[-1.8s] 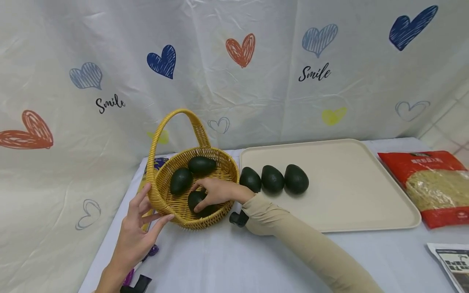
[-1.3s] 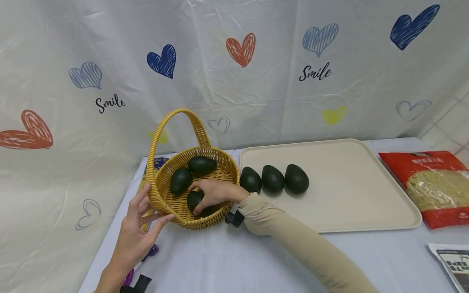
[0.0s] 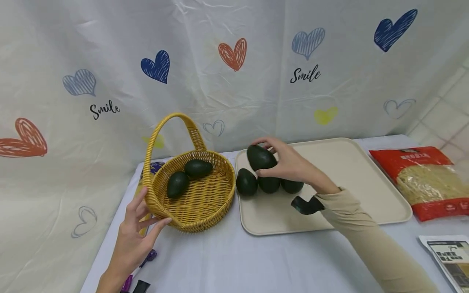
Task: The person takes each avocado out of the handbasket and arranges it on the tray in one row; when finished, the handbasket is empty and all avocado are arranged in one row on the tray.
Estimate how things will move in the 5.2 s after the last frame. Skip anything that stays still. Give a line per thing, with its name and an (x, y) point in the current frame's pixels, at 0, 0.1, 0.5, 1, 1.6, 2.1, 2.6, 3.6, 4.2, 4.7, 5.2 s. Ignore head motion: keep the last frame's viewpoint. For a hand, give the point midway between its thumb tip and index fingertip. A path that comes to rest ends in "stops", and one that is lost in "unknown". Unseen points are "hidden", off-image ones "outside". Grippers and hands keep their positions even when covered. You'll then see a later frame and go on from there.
dark green avocado: (262, 160) (279, 156) (320, 160) (319, 175) (320, 178) (318, 178) (314, 178) stops
right hand: (261, 159) (277, 154) (320, 156) (318, 172) (321, 173) (320, 173) (317, 172) (288, 154) (213, 178) (192, 173) (196, 171)

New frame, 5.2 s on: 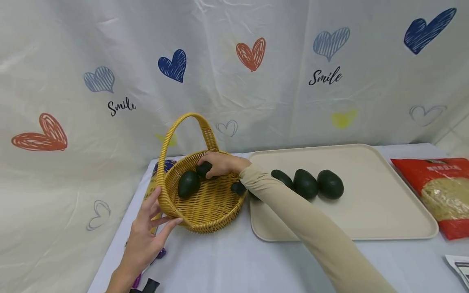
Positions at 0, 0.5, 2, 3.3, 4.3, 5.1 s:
dark green avocado: (205, 169) (205, 180) (220, 207) (219, 202) (299, 156) (372, 179)
right hand: (207, 171) (204, 179) (222, 212) (215, 207) (296, 153) (370, 173)

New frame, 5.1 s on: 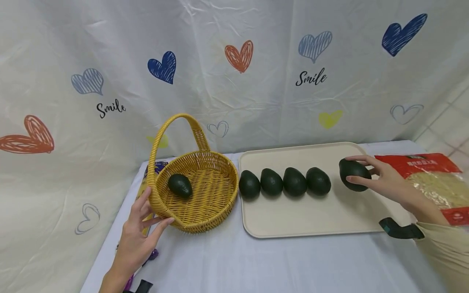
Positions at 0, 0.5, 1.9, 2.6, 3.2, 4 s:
dark green avocado: (355, 174) (346, 181) (343, 181) stops
right hand: (354, 169) (344, 176) (349, 170) (264, 157) (201, 182) (181, 191)

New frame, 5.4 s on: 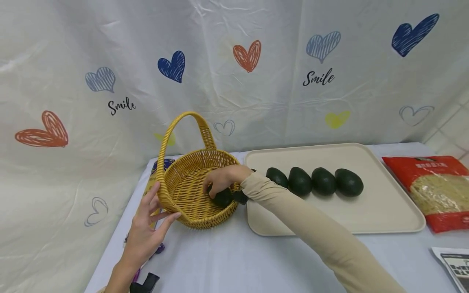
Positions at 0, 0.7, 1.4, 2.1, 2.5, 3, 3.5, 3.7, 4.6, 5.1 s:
dark green avocado: (221, 195) (228, 194) (218, 198) (218, 198) (218, 196) (250, 174) (354, 159) (375, 161) (379, 181) (376, 182)
right hand: (213, 196) (222, 195) (219, 194) (217, 202) (215, 200) (248, 175) (353, 156) (375, 157) (381, 174) (380, 175)

